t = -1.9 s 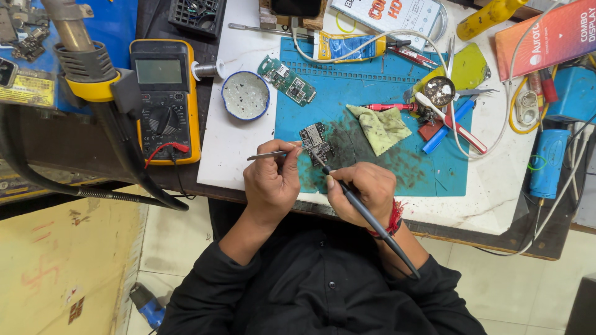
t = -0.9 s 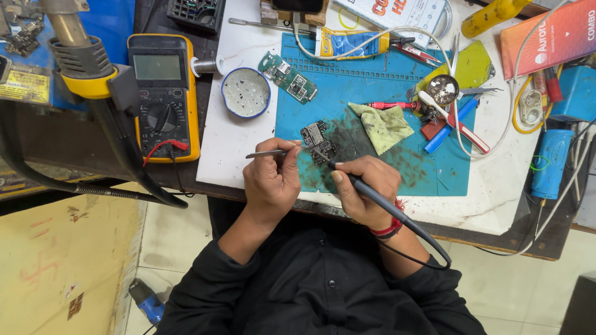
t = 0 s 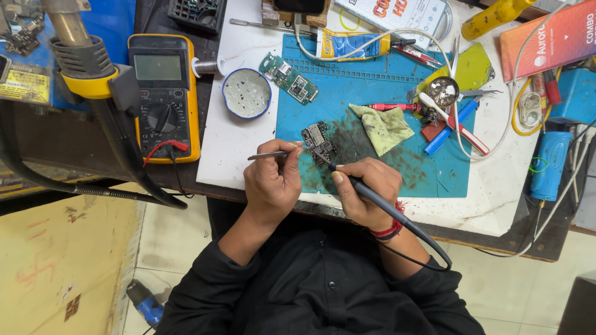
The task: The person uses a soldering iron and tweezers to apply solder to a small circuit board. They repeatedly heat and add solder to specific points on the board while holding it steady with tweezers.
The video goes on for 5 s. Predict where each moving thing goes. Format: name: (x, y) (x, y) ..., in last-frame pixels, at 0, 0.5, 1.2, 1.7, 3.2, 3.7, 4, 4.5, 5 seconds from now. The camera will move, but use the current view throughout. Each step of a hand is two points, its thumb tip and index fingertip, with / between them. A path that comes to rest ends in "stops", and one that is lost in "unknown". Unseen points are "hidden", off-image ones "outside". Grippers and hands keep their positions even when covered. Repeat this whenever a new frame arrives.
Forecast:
dark soldering iron: (369, 194) (369, 194) (368, 196) (380, 196) (396, 186) stops
metal tweezers: (277, 154) (279, 153) (279, 154) (279, 153) (300, 155) stops
left hand: (299, 149)/(288, 144) (299, 149)/(288, 144) (299, 149)/(288, 144) (300, 149)/(288, 146) (324, 149)/(317, 144) stops
right hand: (335, 171)/(342, 170) (336, 171)/(343, 170) (338, 172)/(344, 173) (348, 168)/(355, 170) (364, 159)/(367, 159) stops

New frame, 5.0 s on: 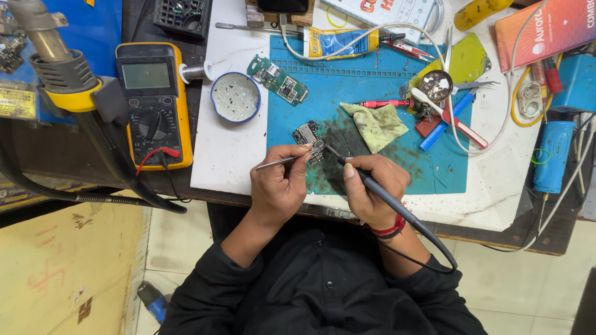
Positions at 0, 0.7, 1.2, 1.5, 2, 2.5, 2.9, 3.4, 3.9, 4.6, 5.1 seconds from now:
dark soldering iron: (380, 191) (376, 192) (376, 191) (376, 191) (371, 192) (336, 185) (332, 196) (336, 187) (358, 190) (386, 188) (384, 176)
metal tweezers: (283, 160) (287, 163) (285, 160) (284, 161) (284, 160) (260, 172) (207, 161) (214, 129) (207, 134) (268, 168) (269, 156)
small black circuit board: (310, 142) (310, 142) (310, 142) (310, 142) (310, 142) (310, 142) (303, 156) (304, 153) stops
left hand: (308, 154)/(299, 150) (309, 154)/(303, 150) (307, 154)/(301, 148) (307, 153)/(301, 148) (306, 153)/(301, 148) (287, 165)/(282, 155) (229, 139)/(220, 127) (233, 118)/(227, 108) (225, 125)/(220, 117) (291, 159)/(286, 155) (292, 146)/(290, 142)
right hand: (349, 164)/(352, 162) (347, 166)/(351, 165) (346, 165)/(351, 165) (346, 166)/(350, 165) (345, 168)/(348, 166) (312, 172)/(326, 148) (308, 183)/(319, 158) (310, 175)/(322, 152) (336, 176)/(358, 148) (356, 167)/(355, 167) (351, 157)/(354, 158)

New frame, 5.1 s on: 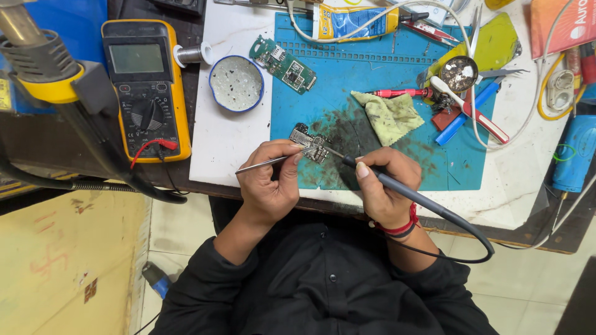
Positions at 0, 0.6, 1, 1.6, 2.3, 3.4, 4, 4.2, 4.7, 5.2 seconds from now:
dark soldering iron: (397, 186) (397, 183) (395, 183) (388, 185) (389, 186) (395, 185) (380, 202) stops
right hand: (361, 163)/(364, 164) (361, 161)/(364, 161) (361, 160)/(364, 160) (351, 163)/(356, 161) (354, 160)/(359, 161) (364, 158)/(369, 155) (350, 176)/(357, 172) stops

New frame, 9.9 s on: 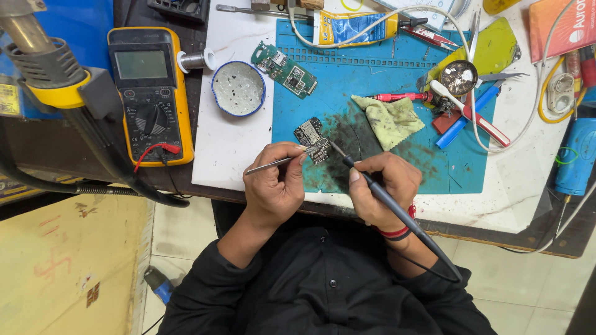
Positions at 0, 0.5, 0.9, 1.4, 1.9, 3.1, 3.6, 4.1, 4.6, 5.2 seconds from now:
dark soldering iron: (385, 197) (381, 199) (379, 200) (376, 200) (374, 201) stops
right hand: (356, 171)/(361, 167) (353, 174)/(359, 170) (351, 175)/(357, 172) (347, 175)/(353, 171) (345, 175)/(352, 170) stops

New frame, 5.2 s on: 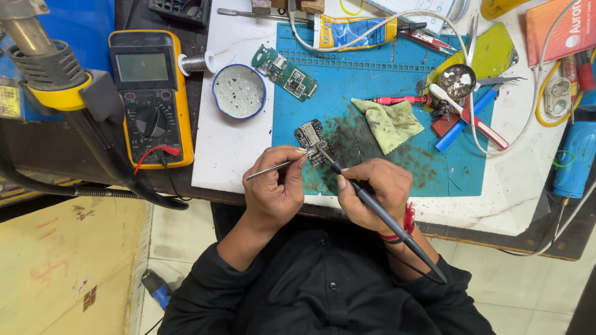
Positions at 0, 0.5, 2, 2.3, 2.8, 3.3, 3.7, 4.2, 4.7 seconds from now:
dark soldering iron: (372, 204) (374, 203) (377, 202) (374, 201) (373, 199) (378, 205) (347, 209) (365, 225) (372, 230)
metal tweezers: (279, 166) (281, 165) (278, 165) (277, 164) (278, 164) (278, 166) (268, 188) (268, 198) (276, 185)
small black circuit board: (314, 143) (314, 143) (314, 143) (314, 143) (314, 143) (314, 143) (314, 143) (313, 167) (313, 174)
left hand: (302, 156)/(297, 154) (304, 156)/(300, 152) (302, 155)/(297, 153) (301, 156)/(296, 152) (301, 155)/(297, 152) (301, 158)/(297, 156) (292, 181)/(284, 175) (293, 191)/(288, 189) (299, 179)/(295, 176)
right hand: (343, 177)/(350, 174) (345, 176)/(352, 173) (345, 172)/(353, 176) (344, 172)/(351, 176) (344, 172)/(350, 173) (348, 175)/(354, 176) (316, 198)/(337, 172) (342, 206)/(364, 180) (343, 203)/(351, 200)

